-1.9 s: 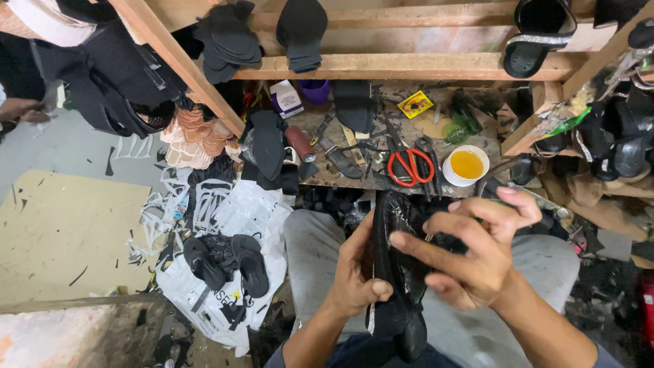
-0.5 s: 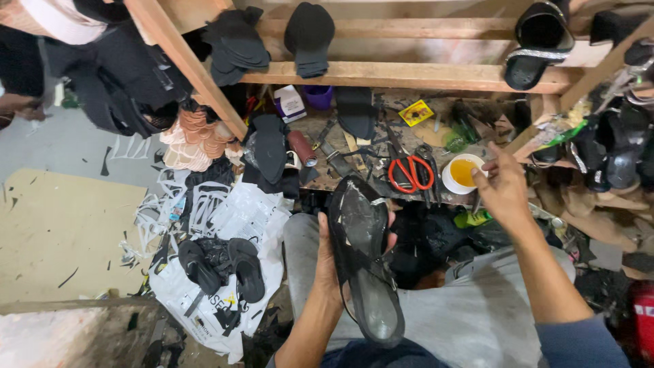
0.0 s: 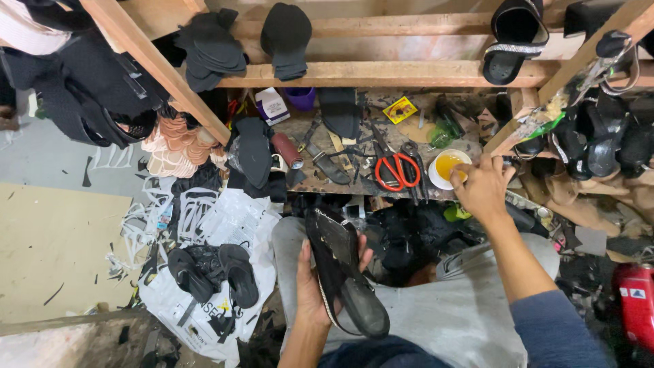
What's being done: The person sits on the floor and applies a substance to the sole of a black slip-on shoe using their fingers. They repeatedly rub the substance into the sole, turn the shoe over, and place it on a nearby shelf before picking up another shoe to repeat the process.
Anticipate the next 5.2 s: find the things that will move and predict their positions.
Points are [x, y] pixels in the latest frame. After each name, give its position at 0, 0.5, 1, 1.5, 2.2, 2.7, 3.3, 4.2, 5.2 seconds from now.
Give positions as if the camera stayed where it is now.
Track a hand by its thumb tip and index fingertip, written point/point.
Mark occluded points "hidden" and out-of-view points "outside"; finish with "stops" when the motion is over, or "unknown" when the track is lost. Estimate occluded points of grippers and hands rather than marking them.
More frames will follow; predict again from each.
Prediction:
black sandal with rhinestone strap: [343, 271] [379, 263] [386, 270] [386, 266] [381, 272] [363, 273] [379, 263] [378, 263] [375, 245]
left hand: [301, 241]/[343, 228] [353, 240]/[370, 202] [368, 268]/[371, 206] [365, 274]/[377, 213] [365, 267]/[374, 210] [334, 254]/[355, 208] [349, 242]/[365, 204] [357, 241]/[375, 204] [349, 222]/[370, 194]
right hand: [445, 173]/[454, 171] [416, 265]/[394, 205] [406, 273]/[385, 203] [412, 272]/[389, 212] [406, 287]/[386, 237] [436, 165]/[441, 146] [452, 225]/[428, 201] [421, 259]/[391, 212] [387, 309]/[367, 248]

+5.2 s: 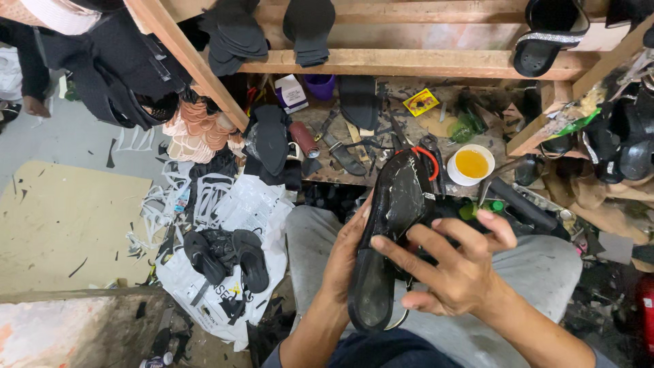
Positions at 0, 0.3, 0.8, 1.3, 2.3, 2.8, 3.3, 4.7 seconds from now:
black sandal with rhinestone strap: [388, 237] [393, 237] [416, 211] [402, 230] [370, 213] [386, 203] [388, 202] [408, 212]
left hand: [364, 212]/[386, 186] [365, 211]/[396, 189] [340, 237]/[361, 235] [339, 231]/[379, 238] [328, 214]/[361, 208] [337, 206]/[375, 200] [336, 202]/[378, 195] [361, 193]/[403, 201]
right hand: [398, 300]/[380, 239] [460, 190]/[464, 145] [459, 173]/[491, 129] [438, 186]/[446, 142] [459, 178]/[450, 187] [392, 258]/[382, 201] [381, 265]/[378, 212] [390, 299]/[374, 259]

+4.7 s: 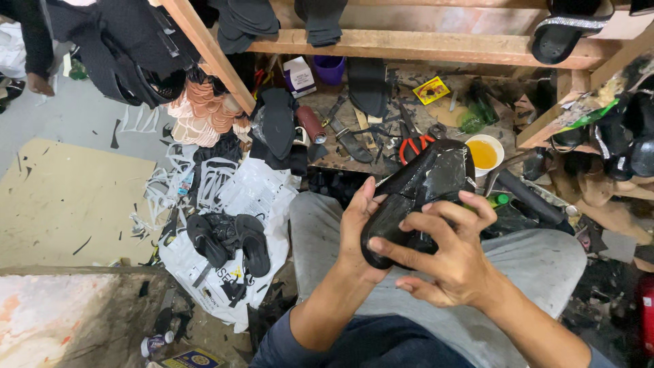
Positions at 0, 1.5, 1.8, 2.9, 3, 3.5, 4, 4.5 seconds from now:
black sandal with rhinestone strap: [414, 199] [409, 207] [393, 196] [375, 235] [383, 238] [397, 240] [389, 240] [385, 242]
left hand: [367, 179]/[409, 188] [288, 159]/[339, 161] [351, 197]/[366, 160] [350, 187]/[369, 177] [359, 190]/[378, 183] [374, 189]/[387, 183] [372, 185]/[389, 183] [371, 189]/[388, 189]
right hand: [393, 284]/[378, 244] [460, 239]/[458, 162] [435, 236]/[425, 176] [465, 155]/[465, 156] [458, 182]/[449, 160] [449, 199]/[415, 157] [442, 204]/[398, 182] [439, 216]/[397, 197]

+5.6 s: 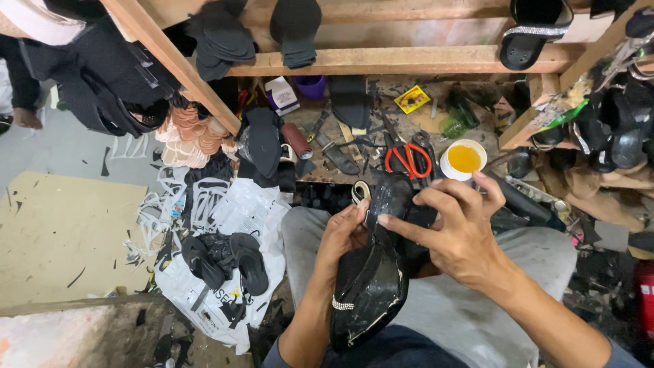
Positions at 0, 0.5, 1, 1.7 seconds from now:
black sandal with rhinestone strap: [375, 258] [377, 258] [363, 246] [370, 220]
left hand: [361, 205]/[379, 205] [365, 203]/[381, 196] [344, 193]/[362, 184] [346, 173]/[376, 175]
right hand: [433, 221]/[386, 217] [432, 217]/[397, 199] [471, 178]/[458, 156] [406, 293]/[375, 243]

